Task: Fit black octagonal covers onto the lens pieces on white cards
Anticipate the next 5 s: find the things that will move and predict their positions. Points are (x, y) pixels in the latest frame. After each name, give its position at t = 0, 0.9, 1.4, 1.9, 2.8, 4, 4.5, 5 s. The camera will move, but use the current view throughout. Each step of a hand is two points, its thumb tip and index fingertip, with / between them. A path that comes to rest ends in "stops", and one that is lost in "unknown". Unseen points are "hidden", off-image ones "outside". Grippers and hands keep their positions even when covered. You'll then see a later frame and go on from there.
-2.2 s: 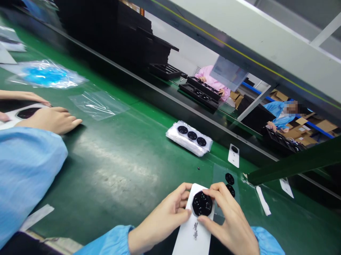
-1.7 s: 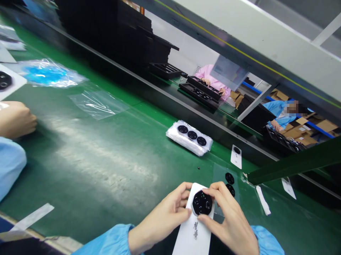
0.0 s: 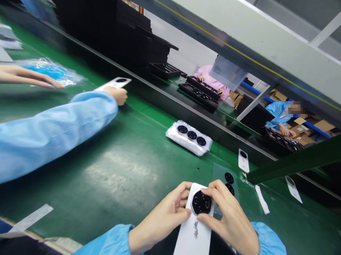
white card with printed characters: (196, 222) (190, 224) (187, 223) (186, 222) (186, 219) (186, 220) stops
black octagonal cover: (201, 203) (198, 203) (196, 203) (195, 201) (192, 196) (194, 197) stops
left hand: (198, 215)/(203, 193) (194, 193)/(200, 187) (194, 192)/(199, 189) (192, 190)/(197, 186) (191, 186)/(194, 184) (202, 206)/(198, 186) (202, 207)/(195, 181) (202, 209)/(194, 180)
right hand: (203, 212)/(201, 197) (199, 214)/(199, 198) (196, 215)/(199, 200) (193, 216)/(198, 196) (209, 191)/(207, 181) (205, 199)/(201, 199) (202, 197)/(205, 206) (201, 196)/(206, 206)

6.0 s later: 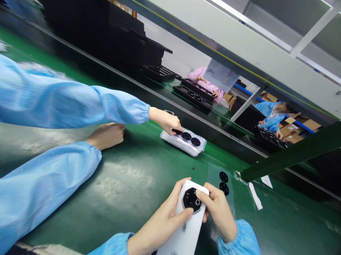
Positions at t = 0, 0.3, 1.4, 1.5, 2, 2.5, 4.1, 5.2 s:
white card with printed characters: (185, 220) (188, 221) (187, 219) (187, 219) (187, 216) (184, 222) (239, 160) (239, 160)
black octagonal cover: (192, 199) (195, 201) (192, 197) (192, 197) (190, 194) (184, 202) (244, 155) (244, 155)
left hand: (195, 206)/(190, 180) (197, 201)/(195, 188) (197, 205)/(197, 193) (196, 204)/(197, 194) (190, 193)/(184, 198) (191, 187)/(178, 198) (183, 228)/(188, 232) (195, 152)/(198, 147)
right hand: (195, 189)/(202, 200) (200, 187)/(203, 200) (196, 200)/(195, 202) (198, 198)/(195, 202) (198, 191)/(198, 201) (192, 195)/(196, 206) (228, 201)/(224, 194) (201, 149)/(201, 151)

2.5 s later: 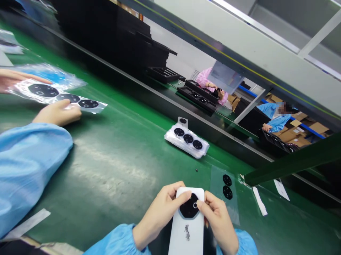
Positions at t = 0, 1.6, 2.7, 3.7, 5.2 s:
white card with printed characters: (188, 226) (308, 196) stops
black octagonal cover: (189, 205) (250, 159) stops
clear sheet of six black covers: (188, 138) (188, 138) (188, 138) (190, 138) (240, 232)
left hand: (195, 190)/(182, 201) (187, 232)/(191, 236) (199, 154)/(202, 149) (199, 151)/(202, 145) (241, 176)/(229, 177)
right hand: (196, 198)/(199, 210) (231, 205)/(227, 198) (205, 151)/(205, 153) (210, 150)/(207, 147) (250, 195)/(245, 186)

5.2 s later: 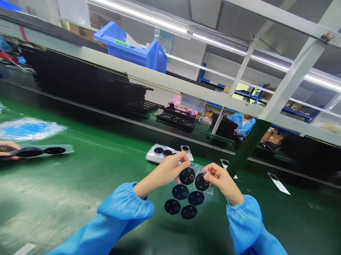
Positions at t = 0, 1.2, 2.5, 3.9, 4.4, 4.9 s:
clear sheet of six black covers: (188, 193) (210, 185) (196, 179) stops
left hand: (191, 163)/(187, 167) (183, 178)/(183, 174) (170, 172)/(169, 173) (190, 172)/(189, 168) unknown
right hand: (203, 176)/(203, 174) (214, 182)/(215, 183) (202, 185)/(201, 180) (189, 173)/(190, 171) stops

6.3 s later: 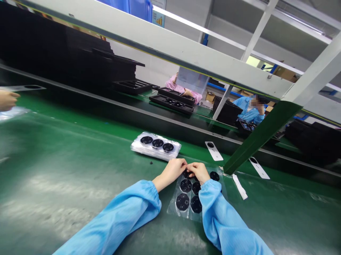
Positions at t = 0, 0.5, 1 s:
right hand: (186, 165)/(185, 164) (187, 165)/(188, 165) (199, 180)/(194, 182)

